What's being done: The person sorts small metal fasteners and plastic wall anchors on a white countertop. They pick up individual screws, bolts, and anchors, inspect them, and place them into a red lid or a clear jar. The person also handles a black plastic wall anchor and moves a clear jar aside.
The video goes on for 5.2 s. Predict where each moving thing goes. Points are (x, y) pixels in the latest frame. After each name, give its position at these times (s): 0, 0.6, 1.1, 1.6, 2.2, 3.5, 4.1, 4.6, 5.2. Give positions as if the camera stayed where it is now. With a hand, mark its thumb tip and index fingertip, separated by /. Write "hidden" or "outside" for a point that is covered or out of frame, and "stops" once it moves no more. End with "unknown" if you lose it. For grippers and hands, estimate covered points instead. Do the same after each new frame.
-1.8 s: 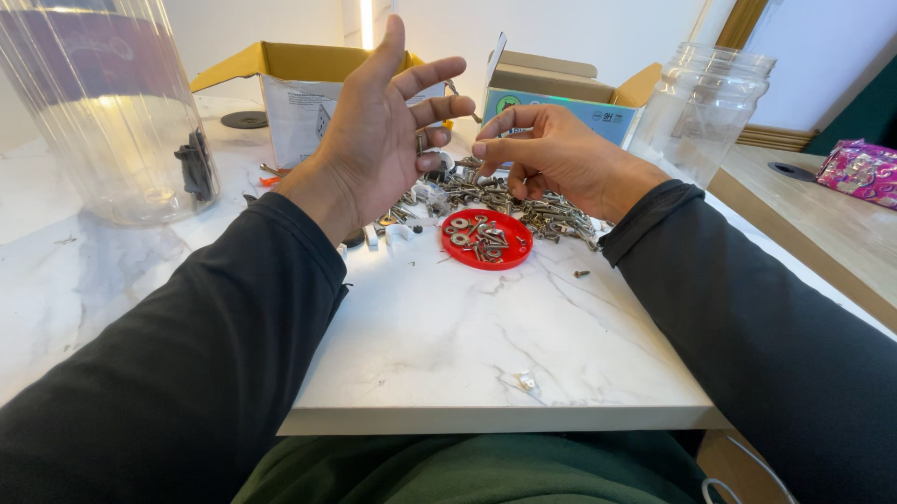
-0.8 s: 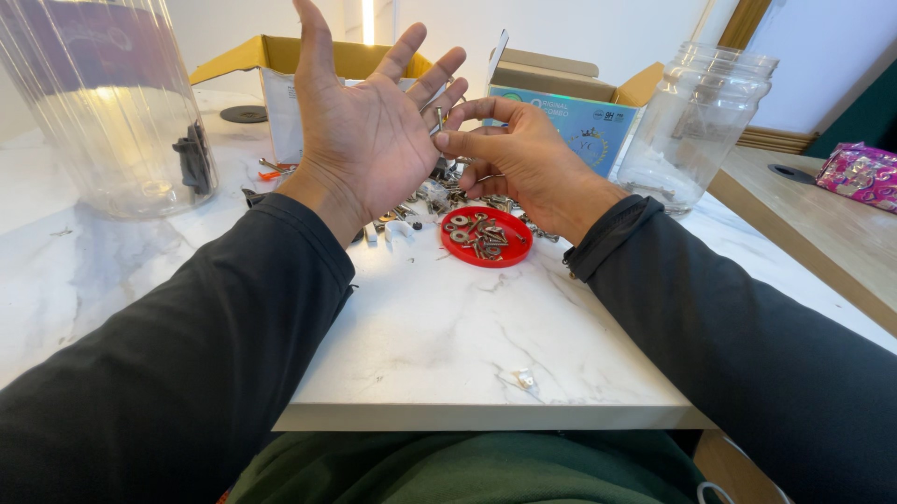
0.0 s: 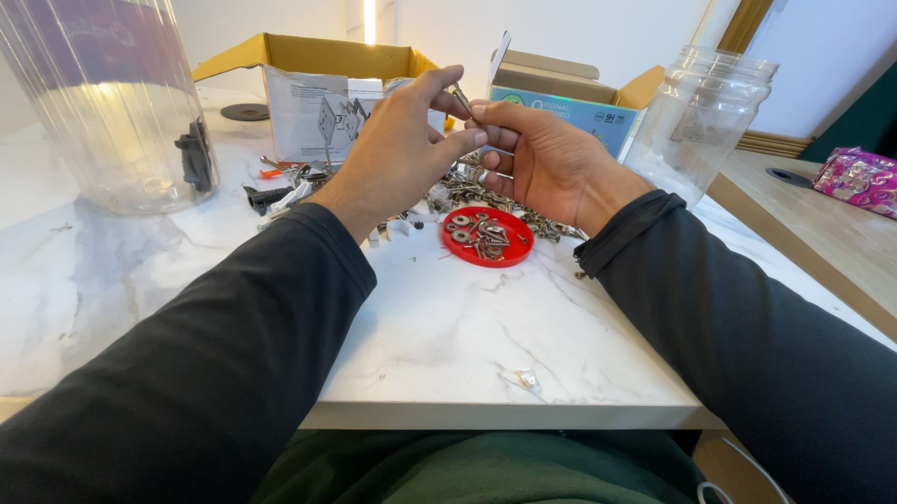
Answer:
short silver bolt: (464, 104) (487, 118) hidden hidden hidden hidden hidden hidden hidden
left hand: (481, 135)/(460, 68) (481, 143)/(498, 99) (545, 168)/(544, 90) (523, 178)/(521, 152) (533, 174)/(513, 174) (397, 158)/(392, 137) (408, 167)/(397, 148) (412, 170)/(402, 152) (425, 180)/(411, 168)
right hand: (485, 108)/(475, 114) (487, 125)/(494, 125) (595, 80)/(589, 73) (666, 85)/(737, 20) (660, 97)/(706, 46) (452, 158)/(450, 128) (462, 162)/(437, 124) (467, 155)/(442, 136) (461, 167)/(449, 161)

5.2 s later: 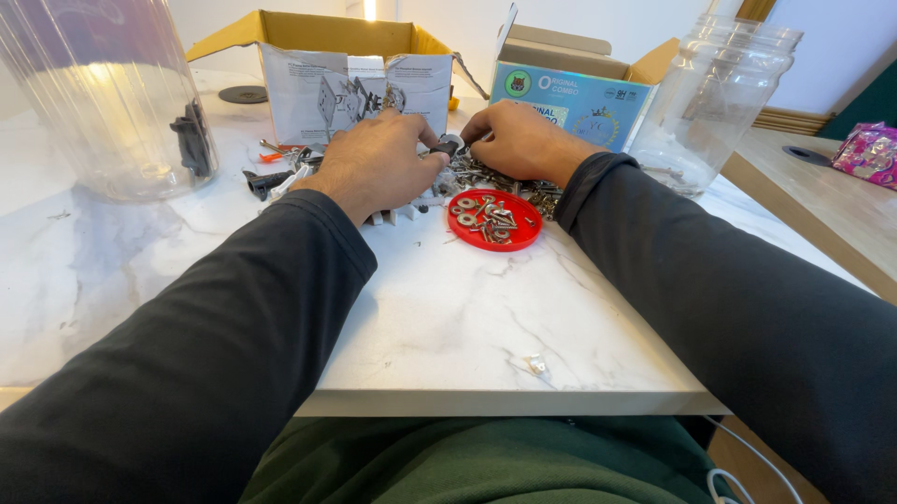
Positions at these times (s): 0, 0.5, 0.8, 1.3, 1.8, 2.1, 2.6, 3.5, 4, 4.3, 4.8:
left hand: (444, 161)/(428, 149) (445, 166)/(428, 152) (442, 169)/(427, 152) (536, 215)/(497, 160) (535, 243)/(497, 188) (537, 242)/(495, 201) (541, 237)/(491, 201) (506, 215)/(491, 204) (503, 210)/(481, 208) (492, 211)/(481, 205) (495, 209)/(490, 202)
right hand: (480, 148)/(467, 142) (469, 151)/(461, 139) (480, 153)/(472, 139) (522, 124)/(524, 104) (521, 145)/(522, 125) (516, 185)/(517, 168) (504, 196)/(507, 178) (513, 184)/(519, 167) (511, 199)/(518, 187) (510, 203)/(509, 189) (514, 166)/(514, 153)

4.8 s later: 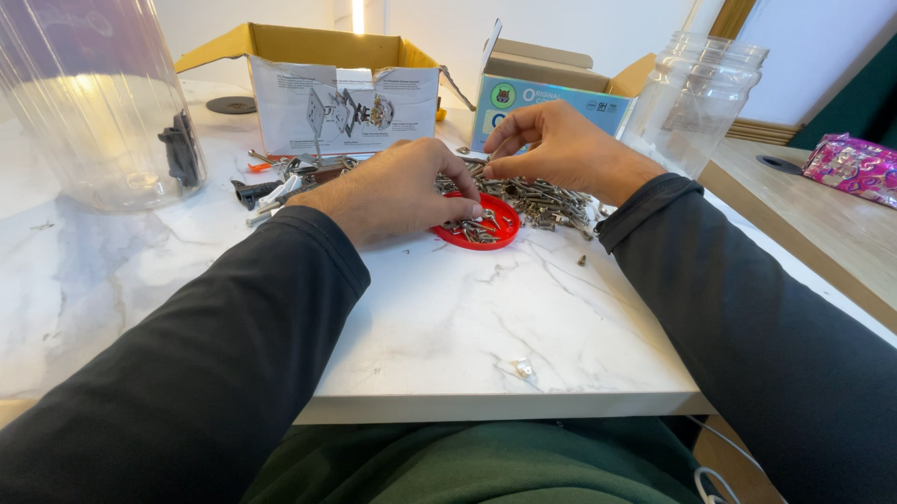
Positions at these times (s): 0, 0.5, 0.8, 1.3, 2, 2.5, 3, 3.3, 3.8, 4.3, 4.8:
small metal screw: hidden hidden hidden (452, 139) (451, 122) (452, 108) (546, 33) outside outside hidden hidden
left hand: (472, 215)/(468, 208) (487, 210)/(477, 202) (485, 215)/(476, 203) (453, 154)/(444, 139) (458, 142)/(444, 122) (449, 125)/(461, 99) (442, 119)/(443, 105) (443, 114)/(436, 115) (456, 113)/(437, 131) (458, 121)/(440, 146) (455, 128)/(437, 143)
right hand: (491, 173)/(491, 160) (494, 187)/(488, 171) (495, 185)/(491, 175) (465, 145)/(463, 135) (461, 121)/(459, 114) (459, 116)/(460, 113) (537, 48)/(546, 19) (624, 15)/outside (746, 0)/outside (706, 10)/(705, 7) (689, 21)/(690, 21)

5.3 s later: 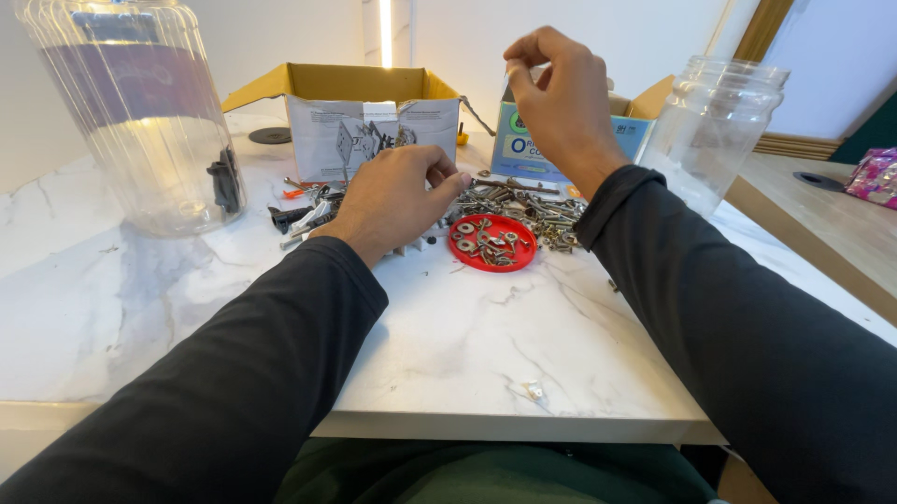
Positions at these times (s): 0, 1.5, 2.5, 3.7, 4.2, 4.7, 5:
long dark drill bit: (521, 186) hidden (500, 80) (470, 95) (569, 102) hidden hidden
left hand: (464, 182)/(444, 183) (474, 190)/(454, 199) (478, 139)/(448, 92) (421, 106)/(401, 76) (437, 127)/(432, 131) (421, 183)/(395, 175) (384, 183)/(380, 168)
right hand: (511, 67)/(511, 60) (502, 190)/(492, 175) (552, 77)/(564, 65) (536, 79)/(534, 86) (605, 74)/(605, 77) (554, 106)/(552, 98) (475, 195)/(475, 177)

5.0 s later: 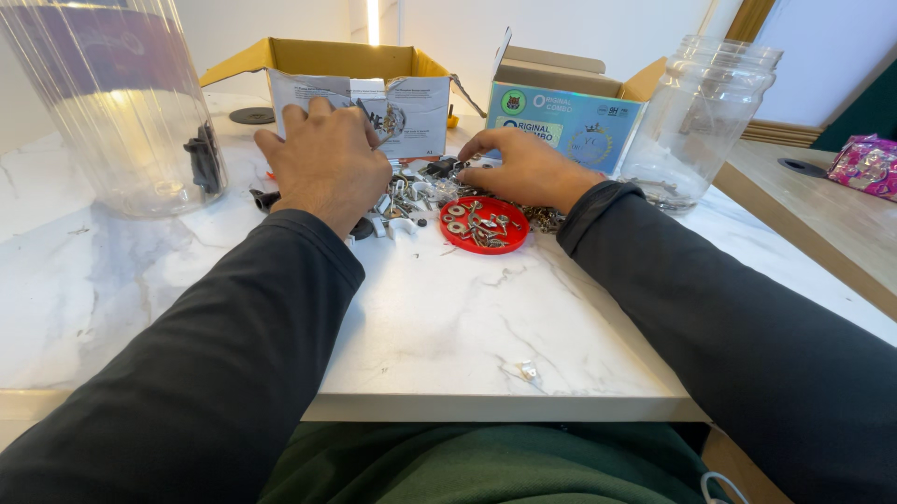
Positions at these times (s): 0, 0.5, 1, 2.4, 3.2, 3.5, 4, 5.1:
brown magnetic door catch: hidden hidden (398, 131) (432, 116) (439, 120) (425, 115) (442, 105) (442, 116)
metal screw hook: (367, 119) (365, 115) (361, 84) (402, 108) (390, 99) (381, 77) (396, 98) hidden
left hand: (370, 163)/(366, 147) (371, 138)/(370, 144) (390, 84)/(400, 90) (384, 72)/(415, 96) (412, 92)/(418, 112) (409, 81)/(416, 96) (418, 92)/(435, 91) (423, 129)/(434, 109)
right hand: (465, 177)/(465, 159) (464, 180)/(462, 167) (449, 130)/(453, 124) (427, 134)/(437, 113) (434, 136)/(439, 111) (422, 133)/(428, 107) (459, 88)/(446, 89) (450, 103)/(450, 95)

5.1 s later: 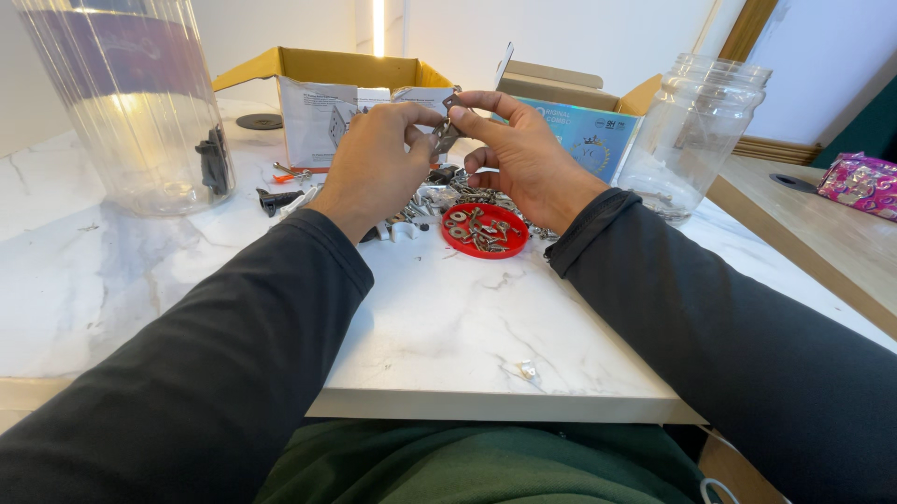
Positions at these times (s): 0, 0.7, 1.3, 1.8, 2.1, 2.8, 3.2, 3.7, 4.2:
brown magnetic door catch: (448, 126) (471, 120) (461, 126) (453, 127) (446, 126) (472, 128) stops
left hand: (430, 139)/(441, 120) (396, 132)/(401, 105) (397, 119)/(416, 103) (435, 119)/(436, 129) (427, 111)/(422, 114) (408, 145)/(419, 132) (416, 136)/(415, 124) (313, 89)/outside (209, 89)/outside
right hand: (457, 114)/(456, 106) (473, 121)/(474, 102) (460, 128)/(459, 103) (453, 135)/(454, 109) (436, 133)/(447, 114) (483, 113)/(474, 98) stops

